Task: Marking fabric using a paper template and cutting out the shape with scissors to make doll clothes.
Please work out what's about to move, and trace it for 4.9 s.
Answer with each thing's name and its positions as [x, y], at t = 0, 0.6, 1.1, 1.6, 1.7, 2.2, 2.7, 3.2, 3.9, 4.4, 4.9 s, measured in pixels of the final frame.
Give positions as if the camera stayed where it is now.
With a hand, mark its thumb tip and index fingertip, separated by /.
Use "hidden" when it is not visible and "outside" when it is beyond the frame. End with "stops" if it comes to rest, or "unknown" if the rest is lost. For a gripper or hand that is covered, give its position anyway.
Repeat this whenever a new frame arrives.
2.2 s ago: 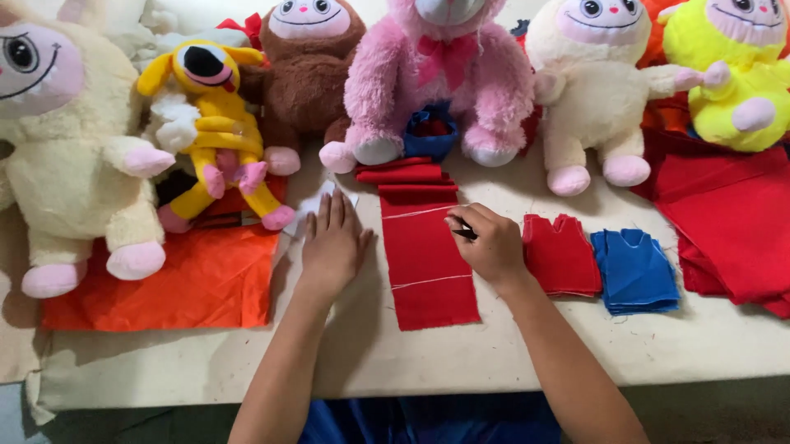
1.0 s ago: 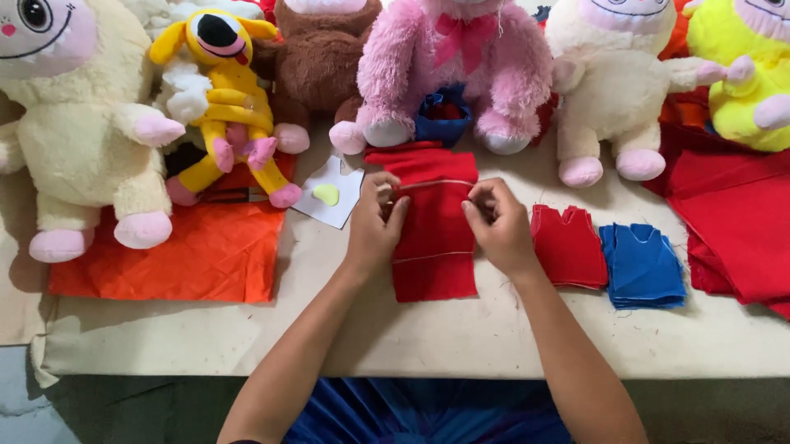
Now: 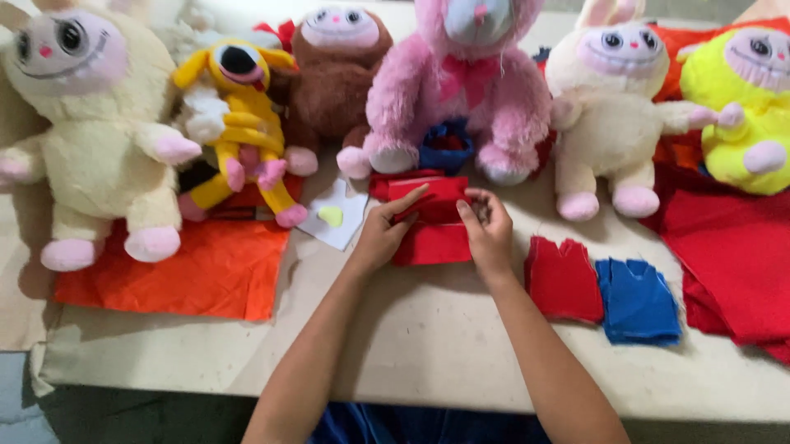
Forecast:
long red fabric strip with chalk lines: [430, 220] [449, 194] [398, 197] [404, 195] [402, 195] [413, 209] [417, 213] [422, 212] stops
black thread snips: [481, 212] [497, 220] [448, 229] [478, 223] [470, 225] [485, 214] [487, 220] [473, 225] stops
left hand: [418, 215]/[426, 184] [376, 193]/[400, 180] [379, 191]/[374, 185] [394, 198]/[347, 147] [393, 199]/[358, 153] [351, 177]/[376, 162] [401, 212]/[416, 192] [418, 227]/[421, 191] [420, 236]/[425, 191] stops
right hand: [460, 204]/[469, 195] [486, 200]/[487, 206] [433, 226]/[432, 207] [464, 212]/[467, 191] [457, 216]/[446, 197] [471, 197]/[454, 203] [469, 226]/[468, 198] [480, 215]/[464, 238] [463, 223]/[471, 252] stops

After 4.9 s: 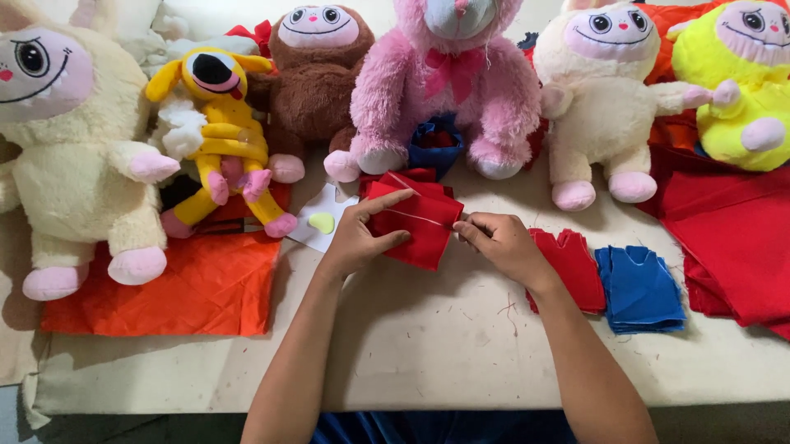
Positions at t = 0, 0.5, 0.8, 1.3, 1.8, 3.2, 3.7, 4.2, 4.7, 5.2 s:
long red fabric strip with chalk lines: [415, 220] [416, 220] [415, 221] [417, 221] [418, 223] [420, 224] [420, 220] [432, 225] stops
black thread snips: [462, 226] [466, 224] [467, 225] [469, 225] [472, 226] [474, 228] [485, 223] [466, 229] [467, 228] [476, 227]
left hand: [412, 236]/[412, 188] [416, 240]/[418, 192] [415, 238]/[415, 189] [419, 242]/[419, 192] [423, 246]/[423, 196] [425, 246]/[425, 195] [426, 242]/[421, 190] [436, 253]/[432, 196] stops
right hand: [456, 220]/[467, 249] [456, 222]/[467, 250] [457, 220]/[465, 249] [455, 223]/[468, 253] [453, 224]/[466, 253] [453, 226]/[465, 255] [502, 224]/[484, 223] [474, 223]/[481, 253] [465, 220]/[485, 253] [460, 217]/[482, 253]

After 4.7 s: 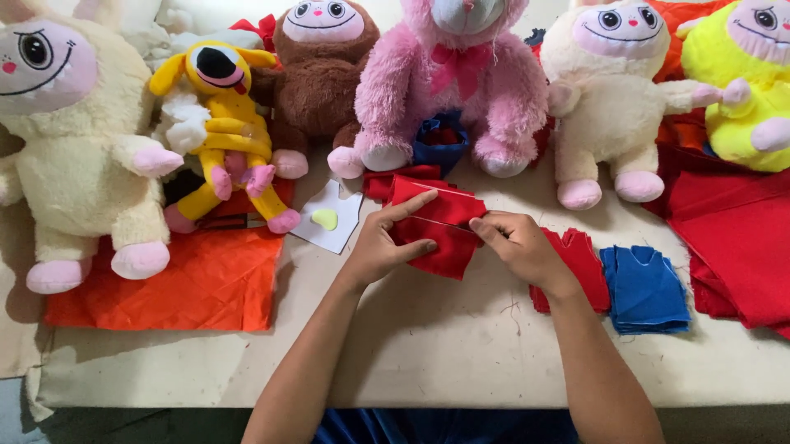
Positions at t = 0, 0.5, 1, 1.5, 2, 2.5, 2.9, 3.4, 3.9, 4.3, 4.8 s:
right hand: [470, 218]/[490, 252] [465, 215]/[487, 251] [465, 217]/[488, 251] [460, 220]/[484, 253] [457, 220]/[479, 252] [455, 219]/[476, 252] [459, 217]/[481, 253] [455, 220]/[480, 253] [453, 224]/[473, 257] [458, 219]/[477, 252] [453, 227]/[473, 258]

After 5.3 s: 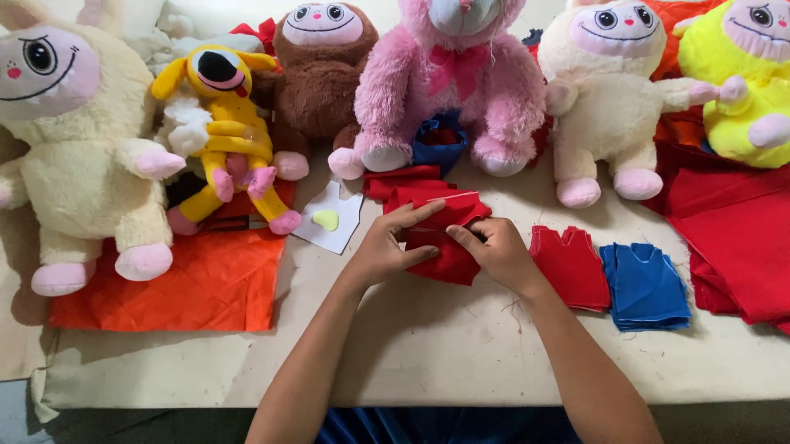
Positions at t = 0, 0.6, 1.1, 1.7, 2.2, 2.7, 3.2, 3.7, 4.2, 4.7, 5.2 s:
long red fabric strip with chalk lines: [438, 222] [438, 220] [439, 220] [436, 221] [439, 219] [430, 199] [409, 189] stops
black thread snips: [474, 232] [471, 231] [475, 232] [467, 236] [464, 238] [458, 238] [488, 218] [465, 220] [466, 215] [479, 207] [462, 214]
small red fabric piece: hidden hidden hidden hidden hidden [443, 263] [459, 236] [430, 230] [433, 231] [431, 238] [431, 247]
left hand: [439, 253]/[442, 197] [442, 254]/[443, 197] [438, 257]/[440, 196] [444, 262]/[447, 201] [441, 264]/[446, 202] [431, 245]/[422, 180] [441, 236]/[441, 226] [428, 215]/[427, 205] [434, 222]/[440, 223] [418, 219]/[433, 214] [427, 219]/[443, 208]
right hand: [453, 226]/[476, 259] [449, 226]/[474, 259] [451, 226]/[477, 259] [448, 231]/[470, 263] [447, 232]/[468, 260] [437, 255]/[442, 253] [461, 226]/[469, 229] [431, 223]/[445, 227] [441, 226]/[450, 224] [469, 206]/[465, 209] [441, 231]/[450, 221]

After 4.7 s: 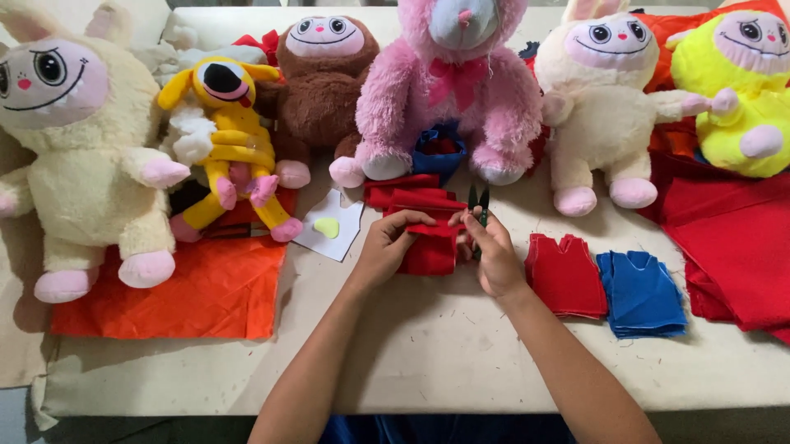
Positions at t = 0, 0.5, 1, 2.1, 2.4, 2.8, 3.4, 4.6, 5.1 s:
black thread snips: [478, 215] [461, 221] [466, 215] [443, 239] [444, 236] [441, 238] [443, 240] hidden hidden
small red fabric piece: [431, 245] [431, 255] [435, 239] [411, 205] [421, 209] [412, 204] [416, 203] [433, 212] [433, 211]
left hand: [418, 227]/[433, 222] [427, 227]/[442, 216] [445, 234]/[437, 225] [409, 219]/[395, 183] [422, 227]/[409, 189] [422, 228]/[403, 188] [431, 241]/[407, 189] [452, 261]/[428, 193] [453, 259]/[422, 186]
right hand: [468, 214]/[464, 217] [441, 239]/[450, 228] [444, 223]/[448, 224] [450, 232]/[436, 256] [447, 228]/[437, 255] [447, 230]/[438, 257] [447, 227]/[444, 258] [452, 223]/[445, 259] [448, 215]/[439, 250]

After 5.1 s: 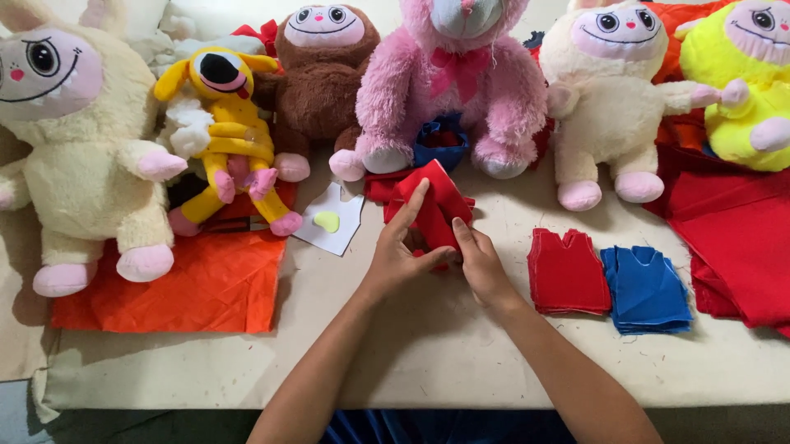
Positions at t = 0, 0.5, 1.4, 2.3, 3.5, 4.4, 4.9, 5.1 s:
black thread snips: hidden hidden [450, 220] [474, 219] [470, 230] [468, 223] stops
small red fabric piece: [434, 205] [444, 213] [432, 200] [436, 238] [450, 284] [432, 250] stops
left hand: [455, 254]/[424, 179] [460, 262]/[436, 185] [447, 242]/[405, 170] [440, 232]/[441, 209] [447, 260]/[452, 261] [421, 234]/[426, 195] [430, 249]/[436, 208] [428, 241]/[432, 200]
right hand: [450, 208]/[441, 244] [458, 219]/[447, 246] [452, 218]/[443, 233] [456, 234]/[459, 235] [453, 247]/[457, 255] [472, 214]/[475, 248] [463, 223]/[474, 250] [466, 216]/[481, 250]

